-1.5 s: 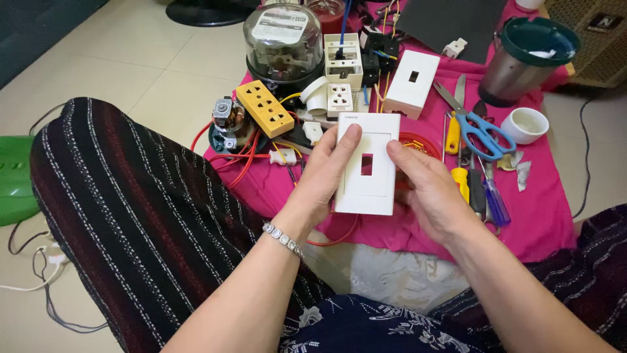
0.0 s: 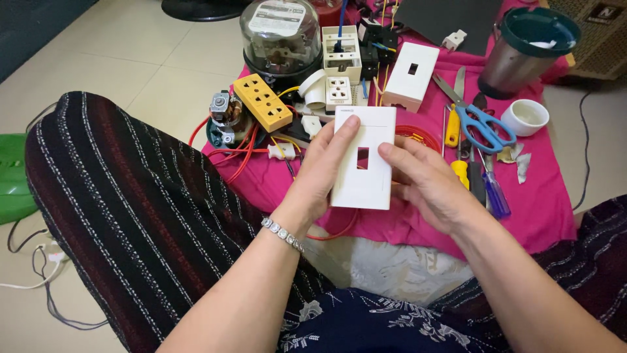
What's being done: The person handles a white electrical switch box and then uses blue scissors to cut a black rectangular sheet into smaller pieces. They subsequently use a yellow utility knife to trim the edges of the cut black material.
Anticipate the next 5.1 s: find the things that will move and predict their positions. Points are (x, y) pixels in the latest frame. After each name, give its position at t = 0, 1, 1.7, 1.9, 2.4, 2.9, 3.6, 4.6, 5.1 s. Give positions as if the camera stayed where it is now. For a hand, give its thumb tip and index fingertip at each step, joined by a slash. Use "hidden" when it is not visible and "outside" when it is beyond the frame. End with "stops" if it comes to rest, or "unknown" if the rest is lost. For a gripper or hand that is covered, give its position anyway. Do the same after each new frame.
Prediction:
white switch box: (363, 159) (340, 143) (385, 105) (386, 103) (382, 96) (405, 114) (365, 145) (363, 140) (367, 137)
left hand: (354, 119)/(354, 122) (321, 104)/(324, 117) (370, 129)/(353, 119) (369, 131)/(355, 120) (384, 140)/(352, 104) (406, 161)/(375, 106) (375, 132)/(330, 94) (345, 110)/(327, 98) (355, 116)/(342, 101)
right hand: (379, 143)/(372, 135) (357, 178)/(350, 169) (390, 145)/(384, 139) (390, 144)/(384, 138) (395, 134)/(386, 117) (422, 117)/(383, 123) (369, 172)/(363, 139) (376, 166)/(386, 118) (382, 159)/(391, 114)

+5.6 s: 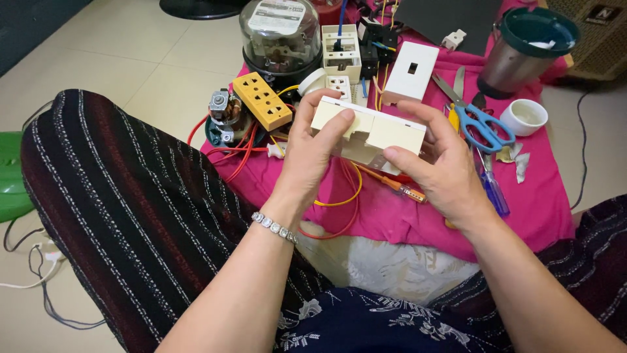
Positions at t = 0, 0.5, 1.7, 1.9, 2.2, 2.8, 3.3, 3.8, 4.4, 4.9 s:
white switch box: (368, 135) (367, 137) (424, 57) (419, 56) (418, 58) (415, 45) (416, 31) (416, 21) (423, 20) (422, 20)
left hand: (345, 118)/(340, 96) (346, 120)/(339, 101) (354, 102)/(342, 96) (355, 102)/(346, 97) (361, 102)/(352, 97) (356, 109)/(355, 99) (356, 109)/(355, 100) (358, 109)/(356, 100) (360, 112)/(358, 102) (370, 115)/(365, 101)
right hand: (393, 159)/(400, 108) (392, 158)/(395, 121) (426, 62)/(438, 69) (428, 60)/(439, 75) (425, 62)/(430, 86) (420, 59)/(428, 59) (419, 71)/(444, 39) (429, 63)/(452, 32) (430, 64)/(443, 33) (403, 55)/(412, 20)

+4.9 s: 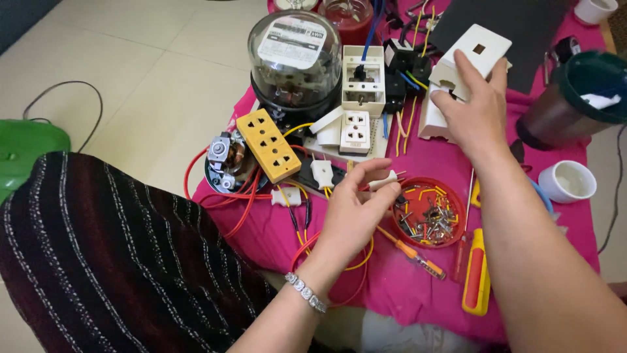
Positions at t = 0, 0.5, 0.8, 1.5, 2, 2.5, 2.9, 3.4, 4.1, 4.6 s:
white switch box: (470, 61) (466, 58) (478, 72) (485, 77) (498, 95) (491, 116) stops
black rectangular sheet: (514, 24) (514, 24) (514, 24) (514, 24) (514, 24) (514, 24) (514, 24) (514, 24) (451, 99) (378, 143)
blue-handled scissors: (541, 196) (541, 196) (541, 196) (541, 196) (541, 196) (541, 196) (541, 196) (541, 196) (541, 196) (508, 184)
small white plug: (504, 67) (504, 67) (504, 67) (504, 67) (498, 68) (494, 69) (455, 69) (442, 16) (442, 16) hidden
left hand: (395, 189)/(390, 163) (431, 163)/(428, 139) (448, 147)/(453, 115) (443, 171)/(452, 116) (438, 171)/(445, 120) (439, 175)/(451, 121) (440, 172)/(452, 119) (437, 177)/(452, 117) (369, 80)/(383, 102) (315, 167)/(311, 161)
right hand: (440, 96)/(457, 55) (453, 80)/(466, 73) (496, 102)/(486, 71) (467, 103)/(496, 84) (481, 122)/(516, 100) (490, 84)/(491, 76) (467, 70)/(466, 70) (436, 48)/(456, 48) (456, 175)/(449, 165) (547, 210)/(551, 196)

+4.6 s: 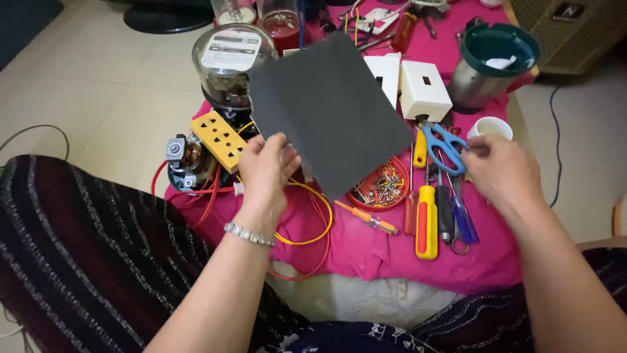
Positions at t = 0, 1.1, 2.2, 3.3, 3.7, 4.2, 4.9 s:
black rectangular sheet: (330, 114) (348, 134) (352, 124) (363, 139) (367, 138) (370, 136) (374, 144)
blue-handled scissors: (437, 140) (352, 191) (331, 186) (331, 179) (331, 178) (333, 179) (336, 169)
left hand: (280, 138)/(276, 136) (281, 137)/(281, 137) (290, 137)/(293, 141) (299, 139)/(300, 144) (300, 139)/(300, 144) (299, 141)/(301, 145) (310, 150)/(313, 151)
right hand: (469, 158)/(472, 149) (367, 203)/(351, 236) (337, 187)/(332, 224) (338, 175)/(329, 223) (338, 174)/(331, 220) (337, 178)/(339, 217) (338, 162)/(341, 204)

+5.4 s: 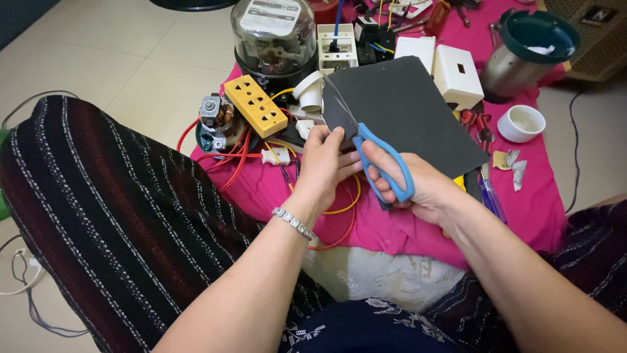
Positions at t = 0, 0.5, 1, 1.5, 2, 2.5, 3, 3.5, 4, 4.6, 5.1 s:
black rectangular sheet: (404, 121) (398, 114) (398, 111) (406, 113) (409, 119) (410, 122) (412, 123) (421, 141) stops
blue-handled scissors: (365, 139) (367, 132) (366, 124) (365, 122) (365, 122) (361, 125) (356, 121) (371, 124) (376, 130) (381, 129) (374, 130)
narrow black strip: hidden hidden hidden hidden hidden hidden hidden (322, 100) (317, 96) (322, 101) (311, 91)
left hand: (339, 127)/(342, 131) (333, 122)/(337, 125) (339, 122)/(350, 128) (345, 126)/(357, 137) (348, 129)/(356, 149) (343, 135)/(355, 147) (344, 145)/(353, 157) (319, 130)/(326, 130) (307, 120)/(311, 124) (306, 120)/(311, 122) (299, 113)/(304, 113)
right hand: (366, 136)/(373, 177) (371, 126)/(373, 172) (370, 120)/(370, 166) (368, 123)/(365, 165) (367, 123)/(366, 164) (365, 123)/(362, 166) (359, 121)/(360, 160) (380, 116)/(359, 164) (379, 140)/(375, 175) (381, 139)/(388, 174) (378, 141)/(379, 178)

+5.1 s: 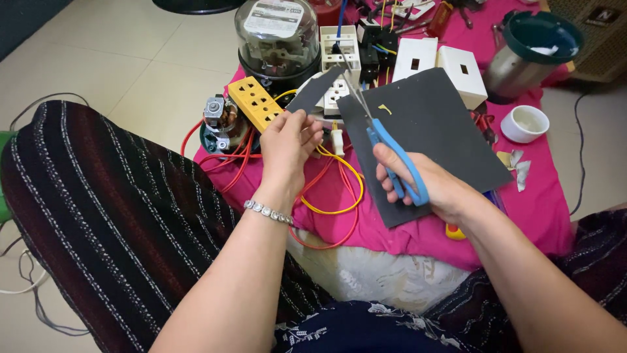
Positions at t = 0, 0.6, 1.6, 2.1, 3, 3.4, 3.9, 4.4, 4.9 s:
blue-handled scissors: (376, 131) (362, 143) (370, 156) (391, 177) (375, 203) (374, 202) (382, 186) (406, 172) (406, 173)
narrow black strip: (313, 92) (332, 94) (348, 110) (365, 133) (347, 158) (348, 163) (326, 163) (363, 189) (318, 190)
left hand: (301, 114)/(306, 114) (315, 113)/(316, 109) (324, 121)/(324, 120) (347, 130)/(346, 132) (342, 155)/(337, 155) (342, 159)/(338, 158) (331, 151)/(325, 150) (365, 185)/(366, 176) (328, 183)/(322, 171)
right hand: (380, 142)/(381, 179) (363, 159)/(372, 190) (371, 172)/(382, 204) (394, 195)/(406, 232) (372, 222)/(388, 256) (370, 219)/(390, 253) (380, 201)/(392, 235) (398, 188)/(406, 222) (395, 190)/(405, 222)

